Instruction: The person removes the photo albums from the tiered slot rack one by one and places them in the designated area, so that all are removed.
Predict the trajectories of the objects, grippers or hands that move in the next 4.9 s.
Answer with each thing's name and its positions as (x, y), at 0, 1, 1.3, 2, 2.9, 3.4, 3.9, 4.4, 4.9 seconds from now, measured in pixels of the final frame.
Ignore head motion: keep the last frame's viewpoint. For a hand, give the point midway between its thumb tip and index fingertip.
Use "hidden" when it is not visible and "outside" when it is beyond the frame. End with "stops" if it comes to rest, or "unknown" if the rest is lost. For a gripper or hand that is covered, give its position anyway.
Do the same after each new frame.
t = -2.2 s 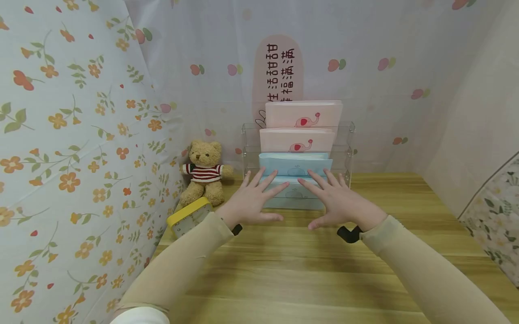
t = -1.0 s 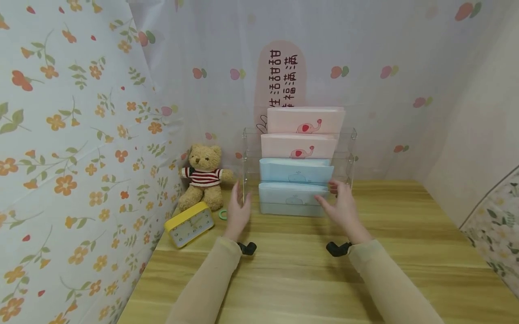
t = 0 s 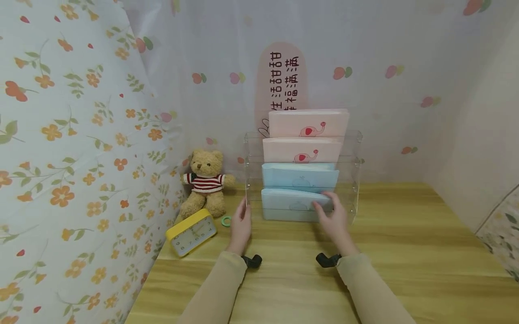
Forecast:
blue whale photo album: (297, 204) (297, 200) (296, 217) (301, 233) (305, 245) (306, 257) (305, 263) stops
right hand: (320, 198) (327, 196) (325, 202) (322, 215) (324, 230) (321, 238) (319, 245) stops

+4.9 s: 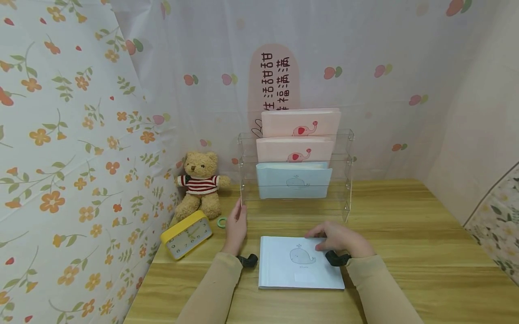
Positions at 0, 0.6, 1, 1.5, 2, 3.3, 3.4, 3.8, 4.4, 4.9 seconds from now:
blue whale photo album: (294, 180) (294, 180) (294, 180) (293, 179) (292, 180) (345, 172) (347, 173) (371, 172) (408, 173) (393, 193)
right hand: (314, 246) (326, 199) (332, 173) (316, 167) (308, 171) (377, 179) (379, 181) (402, 184) (437, 188) (415, 200)

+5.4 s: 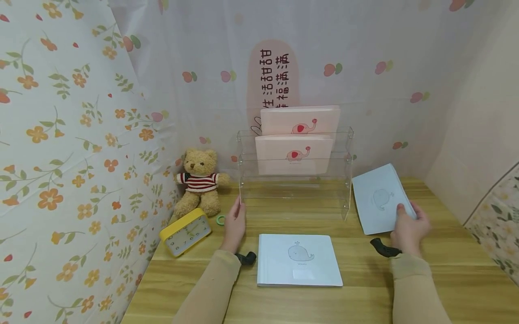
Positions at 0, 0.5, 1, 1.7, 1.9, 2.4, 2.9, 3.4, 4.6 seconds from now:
pink elephant photo album: (294, 155) (294, 155) (294, 155) (294, 155) (294, 155) (294, 155) (294, 155) (292, 155) (288, 142)
right hand: (407, 202) (408, 204) (406, 206) (401, 209) (400, 211) (382, 201) (337, 161) (326, 139) (320, 132)

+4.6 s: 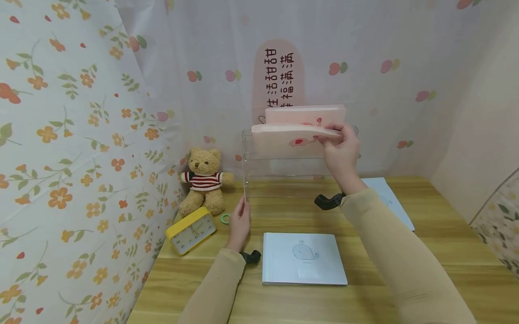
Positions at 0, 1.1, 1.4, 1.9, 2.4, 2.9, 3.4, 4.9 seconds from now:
blue whale photo album: (303, 258) (303, 258) (303, 258) (303, 258) (303, 258) (303, 259) (302, 267) (305, 286)
pink elephant photo album: (294, 141) (302, 199) (303, 206) (302, 214) (304, 211) (303, 212) (304, 218) (301, 235)
right hand: (326, 132) (329, 194) (329, 197) (327, 203) (329, 199) (327, 201) (327, 205) (320, 219)

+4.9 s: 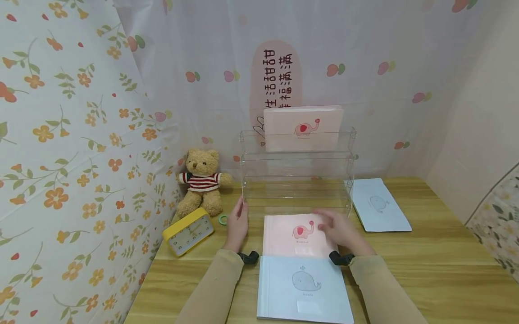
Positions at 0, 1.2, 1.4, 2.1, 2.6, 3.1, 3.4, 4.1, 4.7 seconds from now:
pink elephant photo album: (302, 129) (302, 129) (302, 129) (302, 129) (303, 128) (303, 129) (302, 129) (305, 114) (329, 144)
right hand: (318, 220) (320, 225) (320, 221) (335, 117) (330, 106) (324, 108) (322, 113) (333, 102) (360, 132)

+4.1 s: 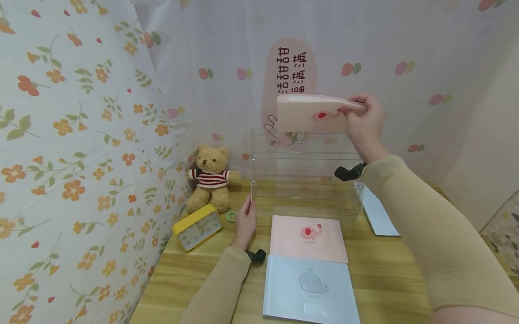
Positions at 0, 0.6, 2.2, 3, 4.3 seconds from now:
pink elephant photo album: (317, 114) (341, 146) (383, 236) (401, 253) (403, 278)
right hand: (347, 103) (375, 135) (415, 225) (424, 235) (413, 258)

